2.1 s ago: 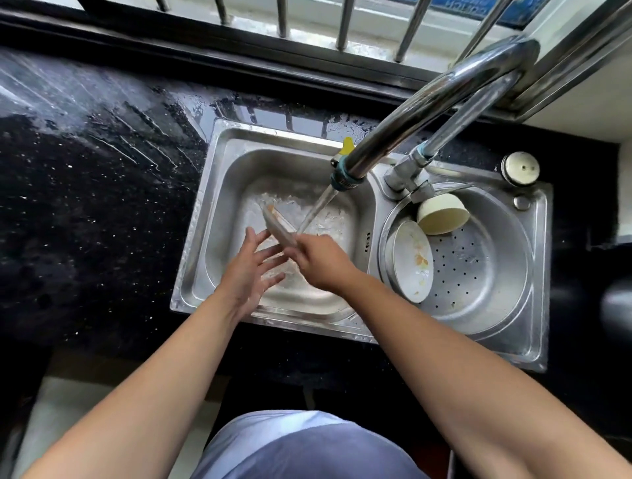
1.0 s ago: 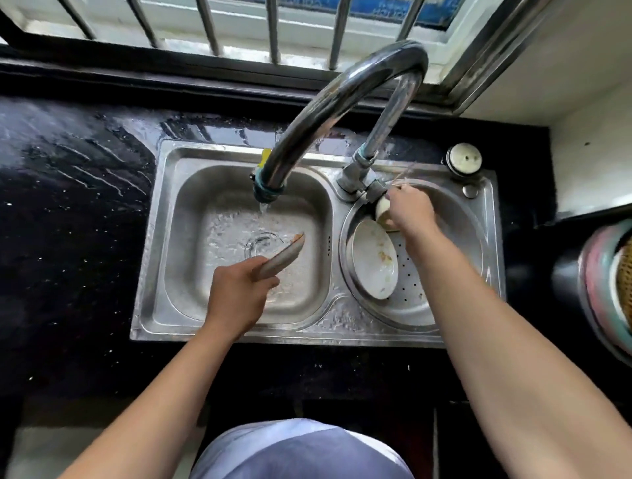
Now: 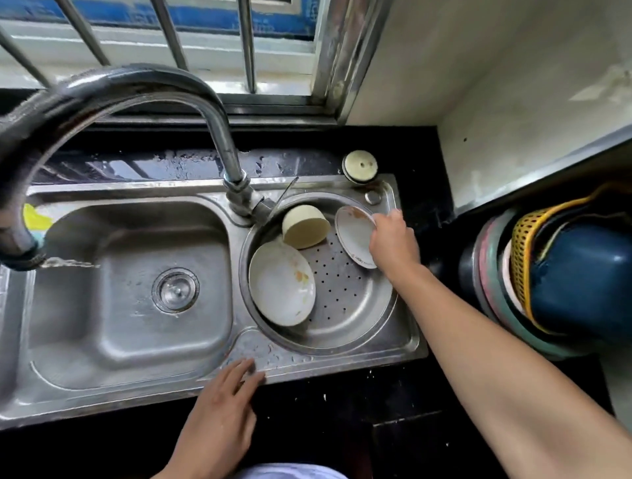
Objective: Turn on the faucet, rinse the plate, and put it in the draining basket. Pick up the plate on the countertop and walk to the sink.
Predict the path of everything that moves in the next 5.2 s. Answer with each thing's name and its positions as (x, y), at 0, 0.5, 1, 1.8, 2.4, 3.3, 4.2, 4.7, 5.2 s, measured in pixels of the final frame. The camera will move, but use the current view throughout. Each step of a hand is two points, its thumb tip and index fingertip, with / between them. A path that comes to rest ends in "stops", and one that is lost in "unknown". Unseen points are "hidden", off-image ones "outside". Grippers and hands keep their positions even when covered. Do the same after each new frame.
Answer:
small white plate with orange bear print: (358, 236) (351, 233) (363, 254) (349, 253) (341, 274) (343, 269) hidden hidden hidden
left hand: (242, 424)/(256, 388) (249, 411)/(257, 390) (242, 421)/(254, 387) (246, 410)/(254, 385) (245, 412)/(254, 386) (229, 436)/(251, 389) outside outside outside
right hand: (384, 233)/(379, 231) (379, 223)/(376, 210) (391, 256)/(392, 243) (382, 244)/(380, 229) (375, 262)/(373, 255) (374, 270)/(371, 251) outside outside outside

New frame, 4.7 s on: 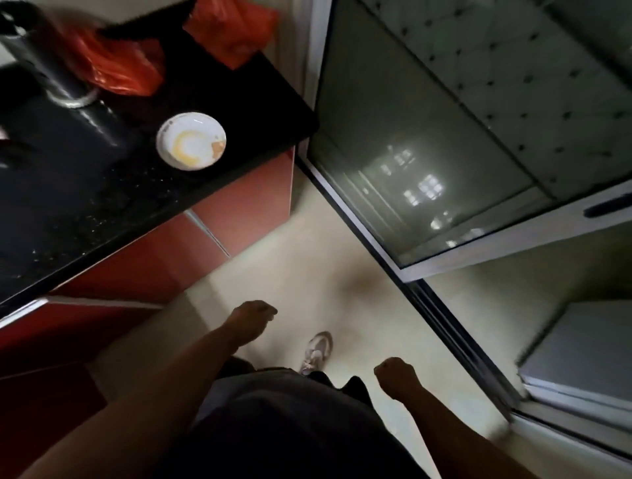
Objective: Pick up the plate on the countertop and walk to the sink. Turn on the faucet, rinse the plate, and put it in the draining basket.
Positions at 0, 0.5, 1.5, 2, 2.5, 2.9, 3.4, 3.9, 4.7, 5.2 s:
small white plate with orange bear print: (192, 141) (192, 141) (151, 210) outside outside outside outside outside outside outside
left hand: (270, 314)/(276, 317) (193, 203)/(204, 195) (164, 247)/(158, 249) outside outside outside outside outside outside outside
right hand: (383, 370)/(383, 376) (280, 179)/(273, 183) (157, 173)/(148, 173) (14, 441)/(23, 423) outside outside outside outside outside outside

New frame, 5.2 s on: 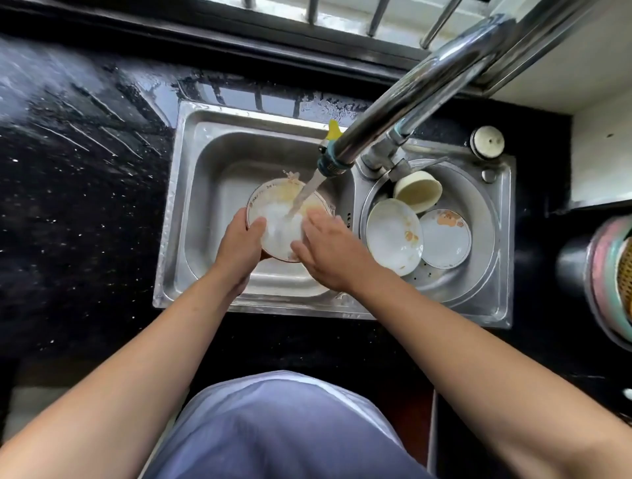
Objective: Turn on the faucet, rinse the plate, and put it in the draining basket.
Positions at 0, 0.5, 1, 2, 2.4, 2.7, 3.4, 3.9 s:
small white plate with orange bear print: (288, 218) (285, 213) (283, 227) (301, 228) (337, 248) (396, 273) (453, 289) (438, 285)
left hand: (263, 222)/(270, 210) (261, 207)/(270, 214) (262, 233)/(289, 237) (295, 245)/(297, 237) (308, 230)/(325, 229) (388, 262)/(397, 270) (431, 292)/(426, 300) (421, 291)/(419, 295)
right hand: (297, 243)/(308, 234) (299, 246)/(288, 228) (288, 231)/(282, 233) (423, 151)/(426, 151) (375, 229)/(360, 234) (437, 273)/(444, 239) (484, 292)/(476, 298) (462, 297)/(450, 298)

